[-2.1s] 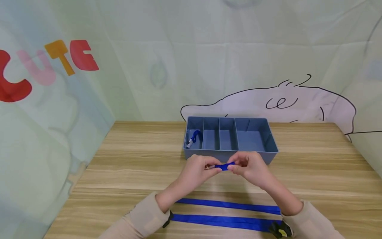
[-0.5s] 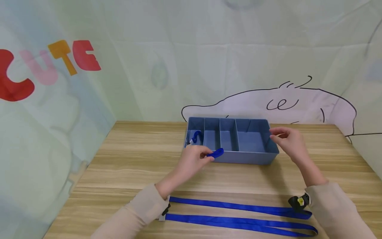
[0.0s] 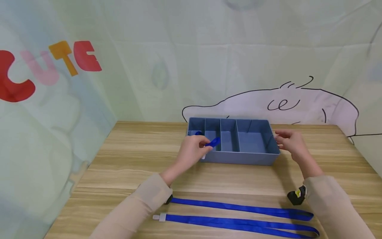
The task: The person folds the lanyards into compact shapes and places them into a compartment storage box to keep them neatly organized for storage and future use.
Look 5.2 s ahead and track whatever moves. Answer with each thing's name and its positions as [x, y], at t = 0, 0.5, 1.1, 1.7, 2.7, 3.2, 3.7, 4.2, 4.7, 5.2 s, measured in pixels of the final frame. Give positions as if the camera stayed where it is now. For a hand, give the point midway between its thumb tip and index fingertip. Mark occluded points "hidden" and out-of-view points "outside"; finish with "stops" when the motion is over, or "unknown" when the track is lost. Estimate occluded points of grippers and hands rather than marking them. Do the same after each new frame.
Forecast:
blue lanyard with white clip: [212, 143] [211, 131] [215, 128] hidden [215, 138] [211, 138] stops
blue lanyard with white clip: [236, 207] [236, 207] [236, 207] [236, 207] [236, 207] [236, 207] [236, 207] [236, 207] [228, 206] [228, 199]
left hand: [205, 146] [204, 133] [207, 129] [210, 137] [205, 132] [182, 155] [183, 195] [176, 199] [174, 200] [173, 201]
right hand: [266, 134] [264, 134] [264, 135] [264, 135] [264, 134] [256, 141] [221, 190] [220, 203] [223, 205] [225, 197]

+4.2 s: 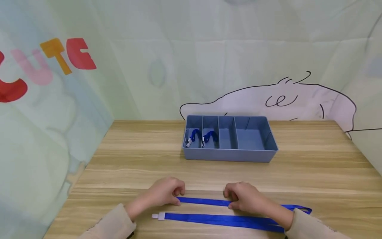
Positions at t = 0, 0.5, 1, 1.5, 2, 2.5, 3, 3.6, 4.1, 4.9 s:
blue lanyard with white clip: [227, 203] [227, 204] [227, 196] [228, 183] [226, 173] [226, 167] [226, 162] [229, 162] [232, 161] [237, 163]
left hand: [175, 198] [173, 200] [172, 201] [166, 184] [160, 177] [155, 173] [157, 171] [159, 169] [162, 167] [172, 163]
right hand: [219, 201] [222, 203] [224, 195] [242, 184] [261, 172] [277, 163] [285, 154] [289, 154] [295, 150] [294, 139]

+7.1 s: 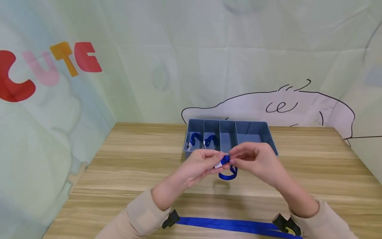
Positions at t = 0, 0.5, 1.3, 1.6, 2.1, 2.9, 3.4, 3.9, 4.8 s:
blue lanyard with white clip: [227, 169] [229, 169] [233, 169] [236, 170] [241, 176] [245, 175] [241, 172] [238, 172] [235, 169]
left hand: [218, 154] [218, 159] [210, 157] [202, 161] [205, 176] [201, 176] [200, 172] stops
right hand: [222, 158] [222, 160] [236, 176] [257, 177] [268, 169] [279, 167] [272, 166] [270, 166] [264, 165]

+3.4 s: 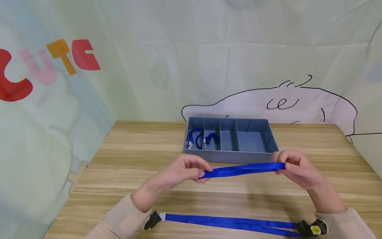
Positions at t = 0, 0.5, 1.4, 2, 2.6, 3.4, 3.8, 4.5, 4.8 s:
blue lanyard with white clip: [242, 170] [239, 171] [236, 167] [234, 168] [238, 162] [236, 168] [233, 168] [231, 167] [235, 167]
left hand: [200, 171] [197, 172] [198, 171] [198, 171] [211, 166] [227, 170] [224, 167] [225, 167] [220, 165]
right hand: [273, 164] [270, 164] [265, 163] [257, 165] [252, 164] [230, 170] [228, 167] [224, 167] [229, 169]

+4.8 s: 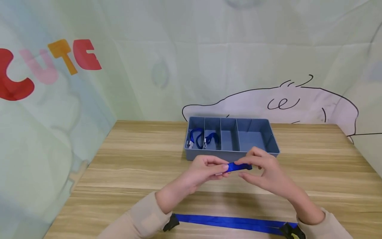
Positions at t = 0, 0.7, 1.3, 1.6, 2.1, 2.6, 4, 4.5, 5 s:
left hand: [221, 165] [218, 170] [221, 172] [223, 172] [215, 168] [210, 170] [218, 167] [221, 166] [221, 163]
right hand: [229, 169] [244, 176] [250, 170] [252, 164] [244, 159] [234, 166] [229, 166] [222, 167] [222, 164]

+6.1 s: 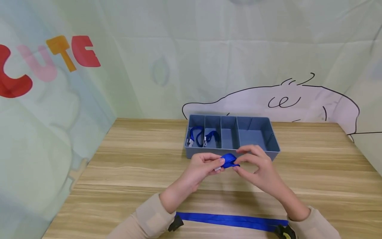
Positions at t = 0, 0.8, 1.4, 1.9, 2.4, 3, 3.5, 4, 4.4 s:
blue lanyard with white clip: [229, 161] [232, 160] [234, 162] [233, 161] [234, 159] [236, 166] [232, 165] stops
left hand: [217, 159] [220, 159] [222, 162] [221, 159] [221, 159] [224, 165] [221, 158] [221, 161] [220, 163]
right hand: [227, 166] [230, 157] [236, 159] [232, 160] [236, 155] [229, 157] [225, 160] [226, 163] [223, 163]

